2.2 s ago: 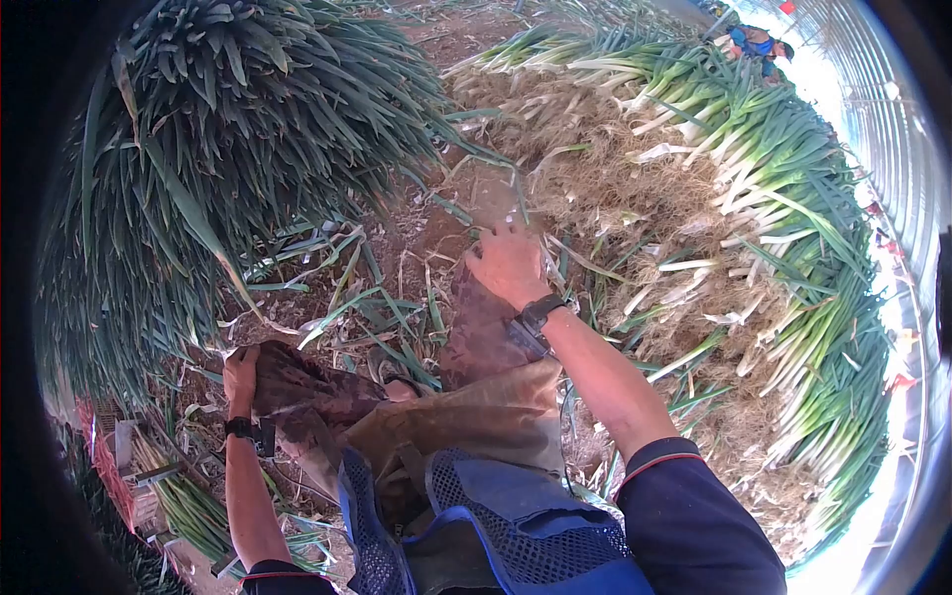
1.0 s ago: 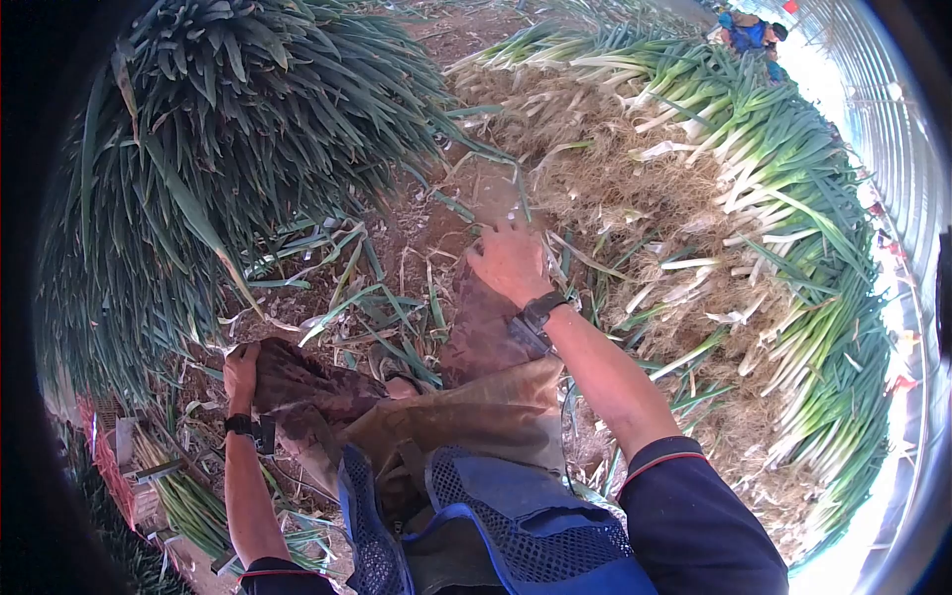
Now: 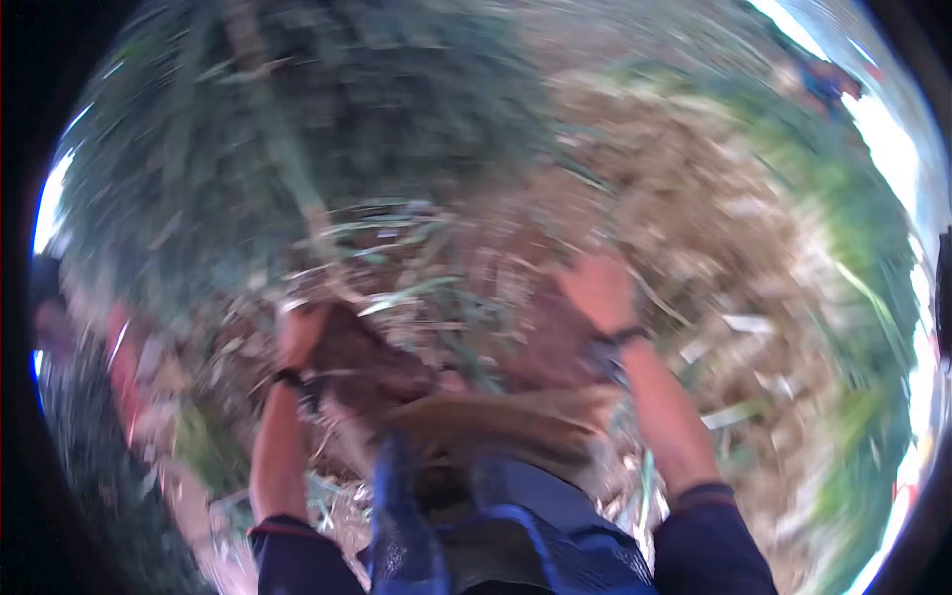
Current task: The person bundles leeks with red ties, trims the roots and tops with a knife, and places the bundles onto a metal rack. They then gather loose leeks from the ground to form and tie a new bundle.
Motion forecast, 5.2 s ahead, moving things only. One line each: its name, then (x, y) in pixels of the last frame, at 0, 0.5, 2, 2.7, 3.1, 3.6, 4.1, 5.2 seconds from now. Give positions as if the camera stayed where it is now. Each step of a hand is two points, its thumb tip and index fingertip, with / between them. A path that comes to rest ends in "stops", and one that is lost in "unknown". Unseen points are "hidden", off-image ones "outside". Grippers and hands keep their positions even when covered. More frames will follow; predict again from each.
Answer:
left hand: (326, 305)/(316, 312) (315, 332)/(297, 321) (317, 328)/(295, 321) (317, 329)/(293, 322) (315, 329)/(293, 323) (326, 332)/(312, 316) (331, 329)/(313, 316) (324, 330)/(301, 317)
right hand: (564, 274)/(580, 274) (558, 263)/(572, 248) (549, 250)/(556, 251) (548, 244)/(556, 250) (549, 243)/(556, 251) (551, 243)/(559, 251) stops

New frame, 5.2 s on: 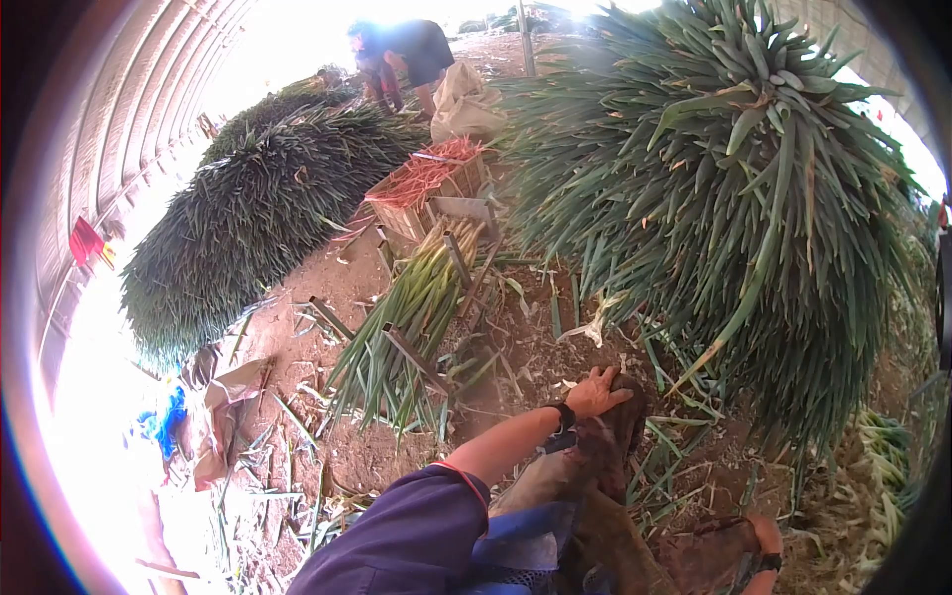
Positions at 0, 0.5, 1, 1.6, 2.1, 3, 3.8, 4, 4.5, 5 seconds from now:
right hand: (750, 518)/(747, 519) (754, 526)/(751, 528) (760, 530)/(752, 539) (758, 532)/(751, 538) (758, 532)/(752, 538) (761, 533)/(753, 539) (762, 533)/(755, 538) (762, 532)/(754, 540) (757, 535)/(753, 537) (753, 535)/(751, 537)

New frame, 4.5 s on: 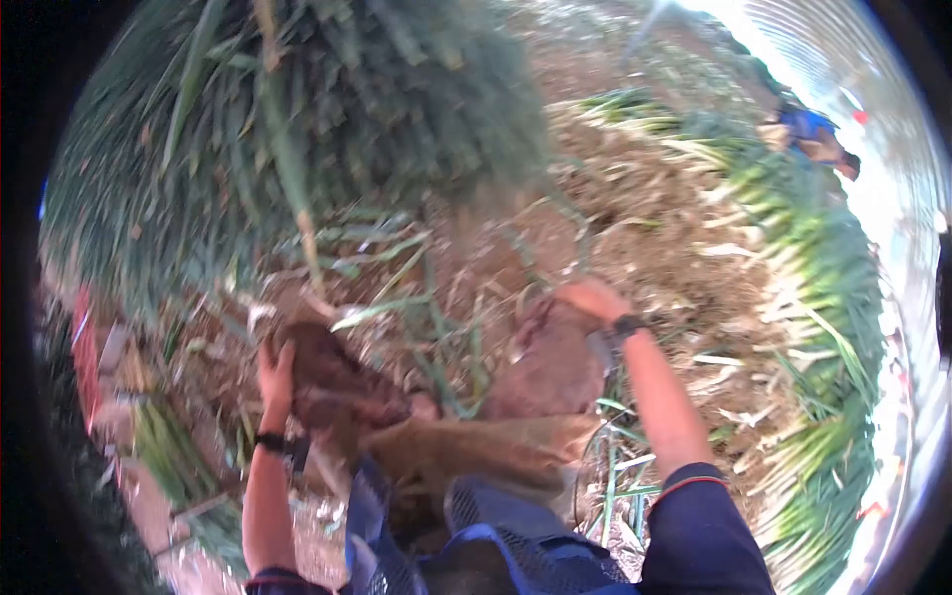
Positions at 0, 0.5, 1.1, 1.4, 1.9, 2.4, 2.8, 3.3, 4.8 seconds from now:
dark-handled pruning shears: hidden hidden hidden hidden hidden hidden hidden (350, 519) (349, 497)
left hand: (287, 345)/(271, 328) (287, 342)/(271, 327) (286, 342)/(272, 328) (285, 342)/(271, 330) (285, 345)/(269, 332) (286, 346)/(268, 333) (286, 346)/(268, 333) (294, 447)/(292, 444) (383, 491)/(376, 487)
right hand: (559, 296)/(560, 297) (558, 295)/(561, 295) (558, 293)/(557, 295) (551, 295)/(561, 289) (557, 296)/(558, 297) (552, 292)/(562, 293) (550, 290)/(562, 293) (566, 289)/(564, 295) (622, 309)/(626, 275)

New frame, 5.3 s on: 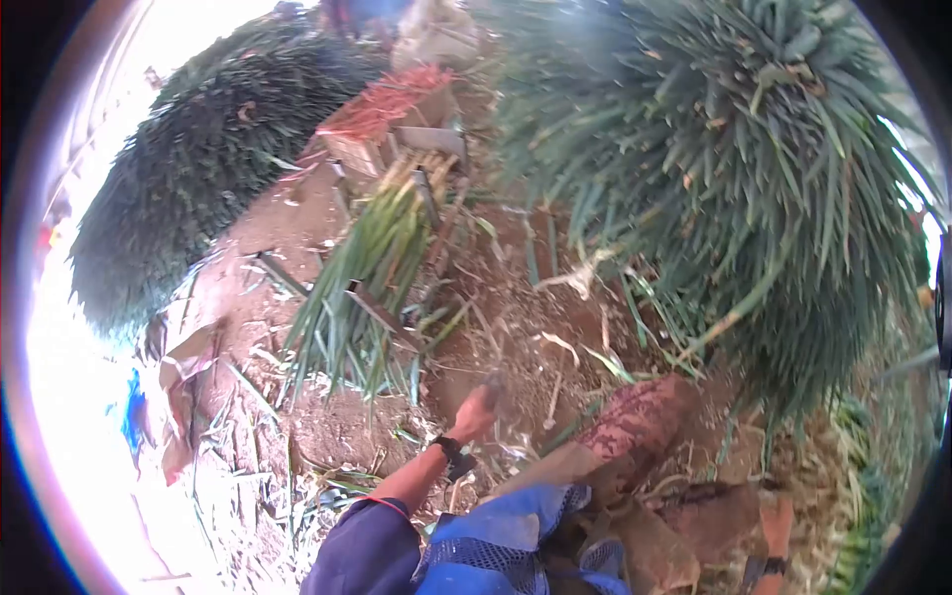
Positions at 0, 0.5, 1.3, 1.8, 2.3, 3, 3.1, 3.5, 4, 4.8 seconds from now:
dark-handled pruning shears: (495, 388) (605, 358) (664, 388) (695, 404) (687, 401) (675, 398) (681, 397) (706, 395) (705, 393) (711, 388)
left hand: (494, 407)/(494, 391) (582, 379)/(599, 360) (656, 409)/(668, 393) (653, 413)/(666, 395) (649, 416)/(664, 394) (655, 413)/(667, 393) (648, 416)/(660, 394) (651, 411)/(665, 394) (653, 411)/(668, 393) (641, 405)/(656, 386)
right hand: (765, 507)/(779, 493) (752, 429)/(750, 417) (753, 556)/(719, 487) outside (740, 442)/(715, 397) unknown

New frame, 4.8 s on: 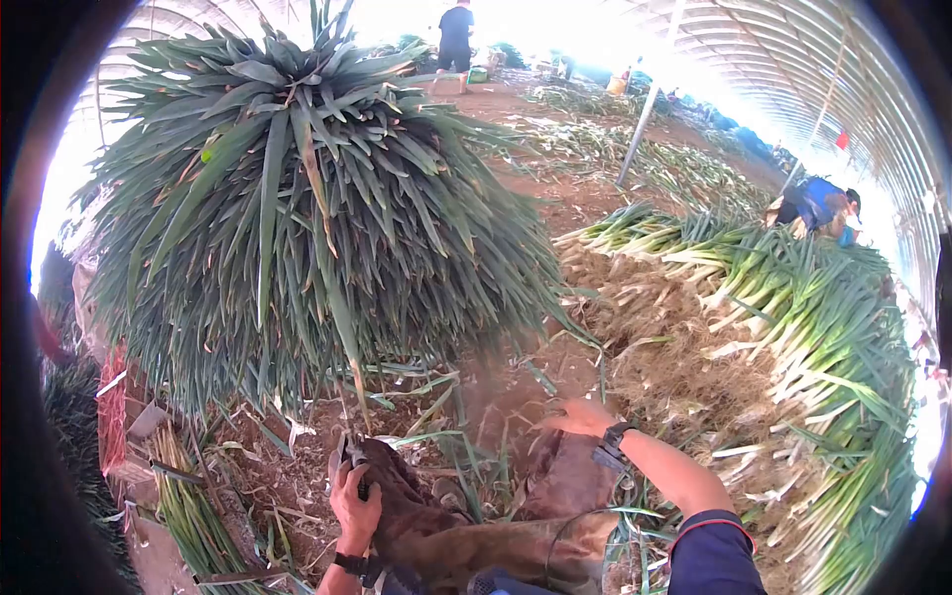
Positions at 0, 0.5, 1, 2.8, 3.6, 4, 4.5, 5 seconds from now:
right hand: (545, 423)/(551, 407) (547, 419)/(559, 410) (531, 412)/(541, 411) stops

